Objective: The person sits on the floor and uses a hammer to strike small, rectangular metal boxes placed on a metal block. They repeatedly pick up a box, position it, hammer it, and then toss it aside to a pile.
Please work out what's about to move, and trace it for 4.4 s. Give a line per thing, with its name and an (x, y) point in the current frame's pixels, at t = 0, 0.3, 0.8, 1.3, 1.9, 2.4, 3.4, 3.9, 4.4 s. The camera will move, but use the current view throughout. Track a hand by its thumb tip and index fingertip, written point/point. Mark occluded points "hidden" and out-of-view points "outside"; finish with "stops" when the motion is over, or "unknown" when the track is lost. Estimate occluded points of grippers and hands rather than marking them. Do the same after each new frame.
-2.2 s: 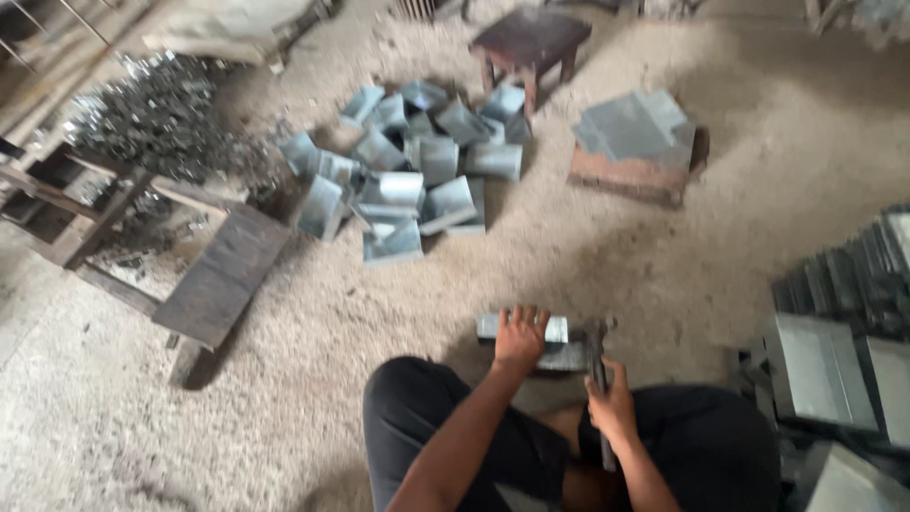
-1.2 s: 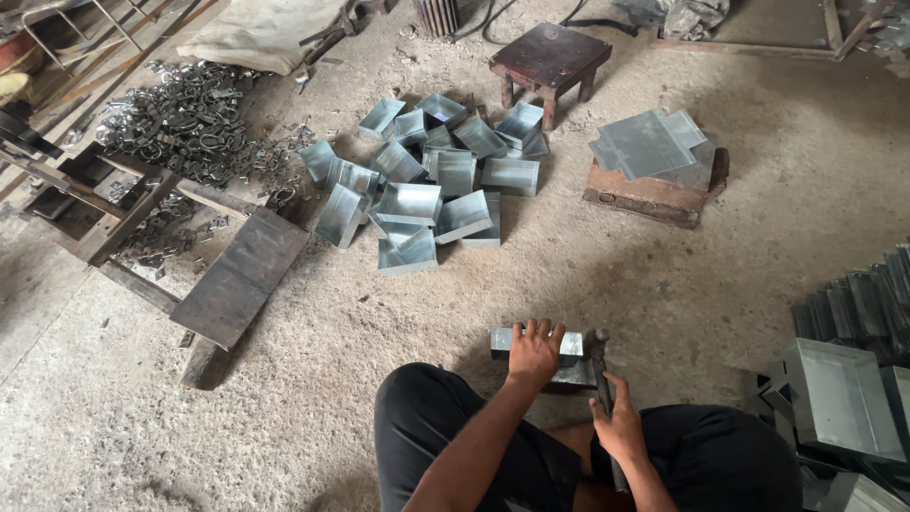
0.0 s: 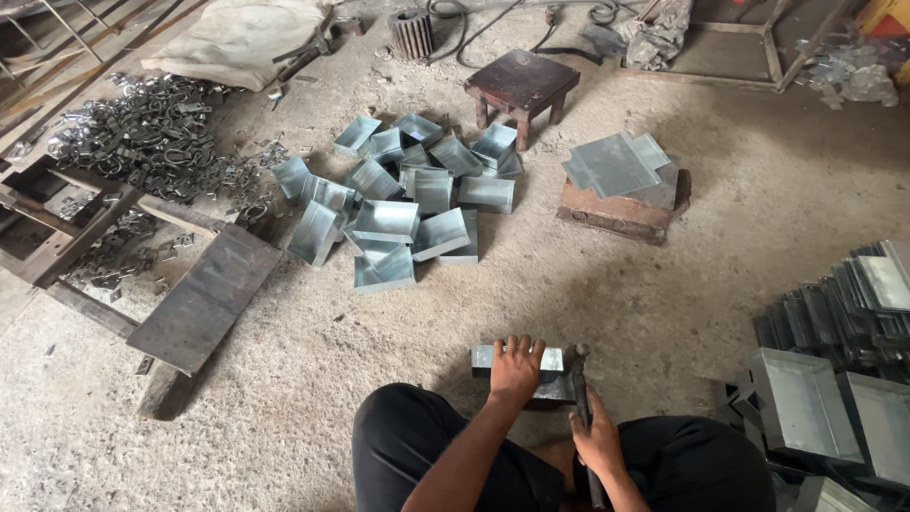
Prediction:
ball-peen hammer: (582, 398) (581, 396) (599, 364) (606, 361) (583, 368) (582, 395) (621, 378) (591, 399) (553, 390)
rectangular sheet-metal box: (516, 360) (517, 358) (515, 349) (516, 354) (515, 356) (517, 354) (517, 369) (513, 352) (558, 348)
left hand: (530, 359)/(537, 340) (533, 357)/(538, 342) (532, 345)/(534, 333) (532, 348)/(534, 337) (531, 347)/(534, 338) (530, 346)/(533, 334) (538, 346)/(523, 354) (520, 330)/(520, 349) (521, 344)/(524, 362)
right hand: (572, 413)/(589, 382) (570, 408)/(586, 382) (592, 386)/(609, 356) (601, 383)/(616, 357) (584, 384)/(589, 356) (576, 409)/(584, 383) (602, 403)/(624, 378) (586, 414)/(599, 389) (561, 417)/(570, 391)

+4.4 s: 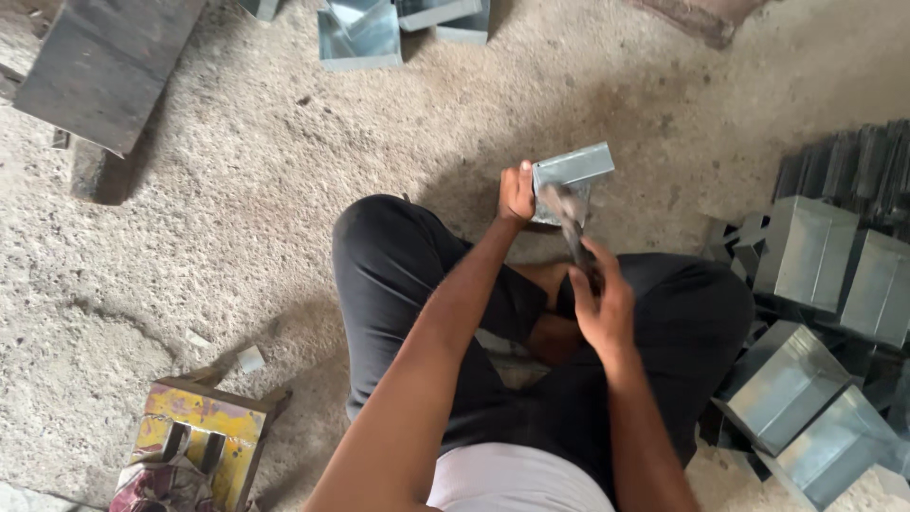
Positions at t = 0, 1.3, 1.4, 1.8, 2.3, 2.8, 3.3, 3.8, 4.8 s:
ball-peen hammer: (576, 242) (598, 279) (598, 279) (598, 279) (583, 242) (601, 239) (580, 236) (607, 232) (620, 232)
rectangular sheet-metal box: (572, 174) (365, 36) (350, 26) (219, 77) stops
rectangular sheet-metal box: (808, 253) (808, 253) (826, 274) (622, 198) (501, 220) (509, 219) (516, 227) (518, 196) (524, 200)
left hand: (527, 165)/(527, 186) (471, 172)/(470, 125) (479, 170)/(480, 138) (470, 159)/(476, 150) (493, 185)/(501, 162) (522, 193)/(529, 181) (530, 201)/(542, 186) (537, 198)/(549, 170) (542, 189)/(543, 183)
right hand: (579, 272)/(596, 245) (750, 255)/(820, 247) (765, 261)/(835, 254) (643, 237)/(645, 226) (574, 251)/(611, 214) (584, 255)/(610, 220) (567, 255)/(584, 220) (592, 244)/(620, 216) (610, 252)/(631, 218)

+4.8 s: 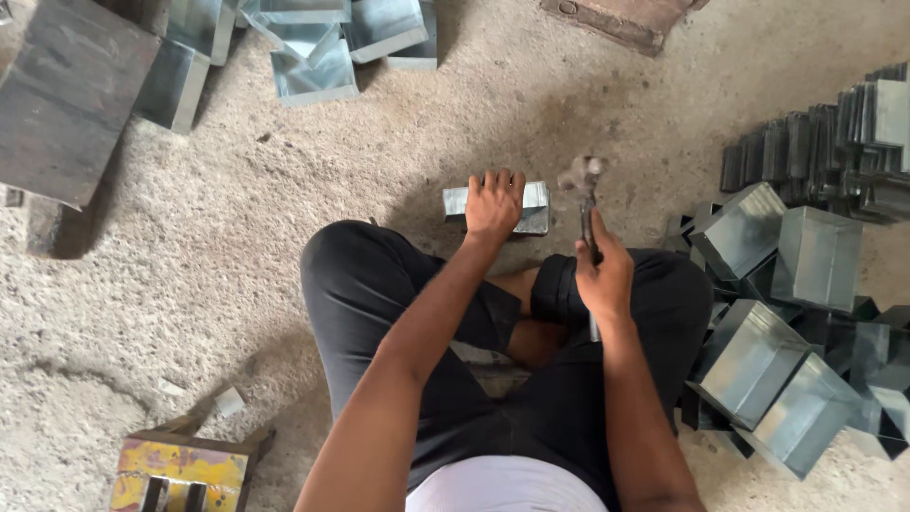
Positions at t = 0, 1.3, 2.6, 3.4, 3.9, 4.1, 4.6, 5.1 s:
ball-peen hammer: (587, 222) (539, 214) (618, 212) (594, 225) (575, 253) (578, 253) (577, 236) (629, 206)
rectangular sheet-metal box: (495, 199) (534, 172) (509, 198) (501, 202) (487, 197) (514, 236) (512, 236) (508, 196)
left hand: (510, 188)/(511, 183) (510, 198)/(502, 180) (481, 202)/(478, 175) (477, 206)/(454, 170) (506, 199)/(526, 185) (505, 211)/(520, 192) (504, 206)/(523, 192) (517, 191)/(523, 177)
right hand: (579, 241)/(595, 206) (533, 242)/(541, 208) (608, 241)/(626, 207) (589, 253)/(599, 223) (571, 268)/(583, 237) (571, 262)/(584, 232) (572, 247)/(588, 218) (612, 228)/(634, 194)

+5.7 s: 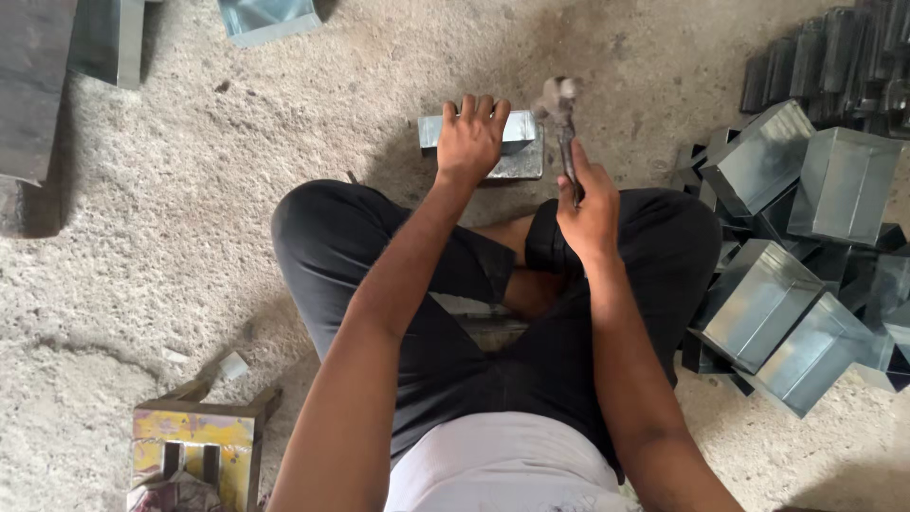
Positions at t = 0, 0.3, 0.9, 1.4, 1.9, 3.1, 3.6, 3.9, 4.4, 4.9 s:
ball-peen hammer: (567, 149) (588, 166) (500, 164) (562, 162) (595, 177) (568, 172) (550, 204) (550, 195) (586, 226) (586, 226)
rectangular sheet-metal box: (476, 131) (477, 128) (515, 119) (478, 136) (472, 121) (476, 134) (467, 144) (468, 153) outside outside
rectangular sheet-metal box: (758, 304) (758, 304) (758, 304) (758, 304) (758, 304) (758, 304) (758, 304) (758, 304) (758, 304) (842, 249)
left hand: (493, 118)/(496, 104) (490, 118)/(495, 101) (494, 147)/(481, 121) (460, 139)/(440, 103) (488, 144)/(493, 118) (493, 131)/(488, 126) (488, 144)/(480, 127) (441, 145)/(429, 127) (336, 95)/(311, 76) (436, 95)/(453, 89)
right hand: (561, 176)/(573, 137) (568, 189)/(598, 149) (507, 195)/(511, 142) (552, 198)/(573, 153) (576, 204)/(609, 161) (580, 193)/(589, 161) (537, 205)/(545, 181) (539, 205)/(547, 181) (828, 223)/(874, 204) (782, 264)/(806, 269)

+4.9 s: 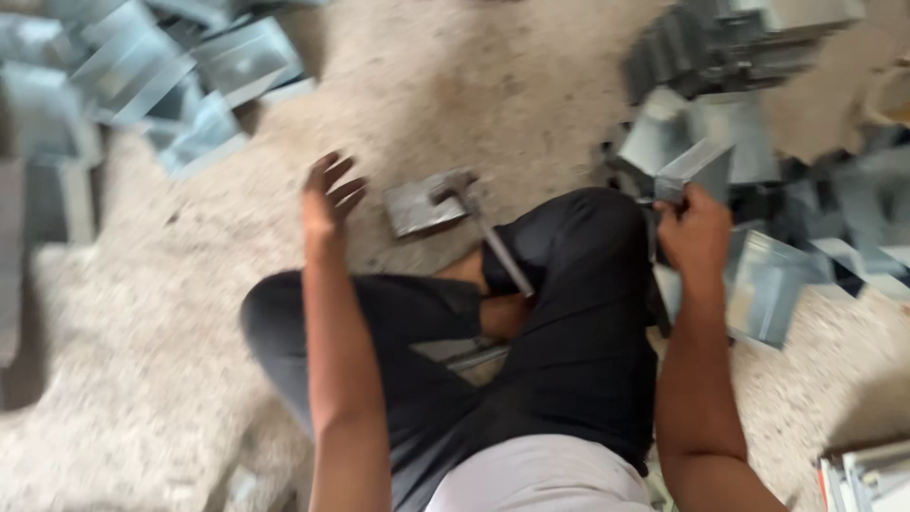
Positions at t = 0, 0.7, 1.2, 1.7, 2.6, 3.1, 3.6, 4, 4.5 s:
ball-peen hammer: (483, 228) (464, 213) (460, 195) (452, 205) (509, 152) (474, 166) (474, 179) (446, 203) (423, 210)
rectangular sheet-metal box: (697, 174) (374, 191) (393, 211) (399, 215) (384, 189) (386, 193) (409, 151) (415, 154) (416, 154)
left hand: (317, 164)/(334, 155) (345, 193)/(334, 178) (371, 198)/(387, 170) (374, 192)/(391, 172) (391, 179)/(391, 170) (393, 179)/(392, 175) (391, 186)/(375, 164) (400, 188)/(382, 168) (403, 188)/(384, 165)
right hand: (655, 203)/(676, 200) (448, 220)/(457, 190) (452, 212)/(454, 169) (440, 214)/(441, 177) (497, 196)/(514, 149) (466, 203)/(471, 162) (469, 222)/(478, 168) (446, 238)/(439, 193) (430, 238)/(414, 197)

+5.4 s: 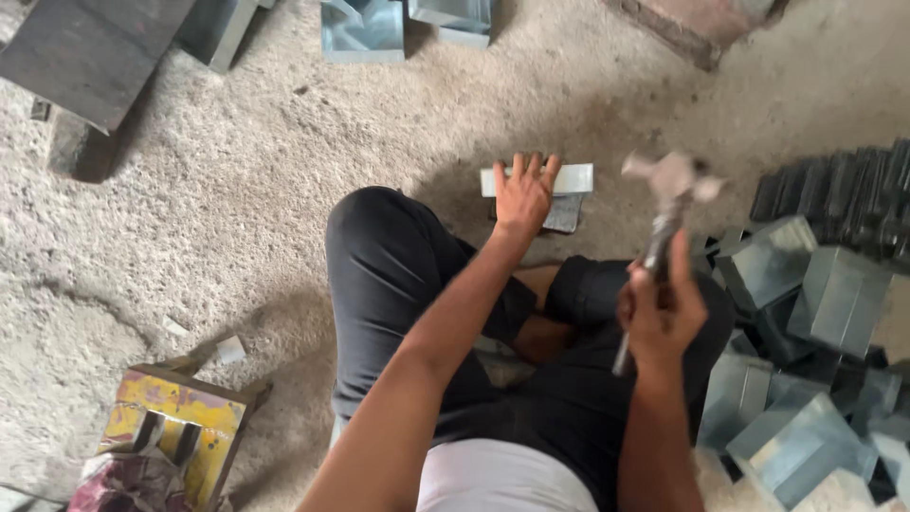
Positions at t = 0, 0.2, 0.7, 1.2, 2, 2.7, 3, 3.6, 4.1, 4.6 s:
ball-peen hammer: (660, 239) (696, 211) (609, 213) (613, 215) (592, 258) (571, 254) (566, 256) (556, 239) (542, 237) (536, 236)
rectangular sheet-metal box: (537, 181) (529, 179) (523, 176) (523, 169) (534, 206) (566, 180) (561, 198) (564, 170) stops
left hand: (538, 175)/(547, 155) (539, 175)/(547, 158) (530, 172)/(538, 159) (530, 170)/(538, 157) (500, 166)/(528, 129) (550, 173)/(609, 156) (551, 192)/(603, 172) (551, 186)/(597, 153) (588, 193)/(598, 154) (598, 192)/(600, 151)
right hand: (640, 272)/(678, 231) (664, 248)/(711, 214) (597, 227)/(620, 189) (605, 231)/(628, 197) (582, 254)/(598, 227) (563, 262)/(576, 235) (563, 248)/(573, 226) (552, 240)/(561, 221) (533, 251)/(542, 229) (528, 247)/(533, 230)

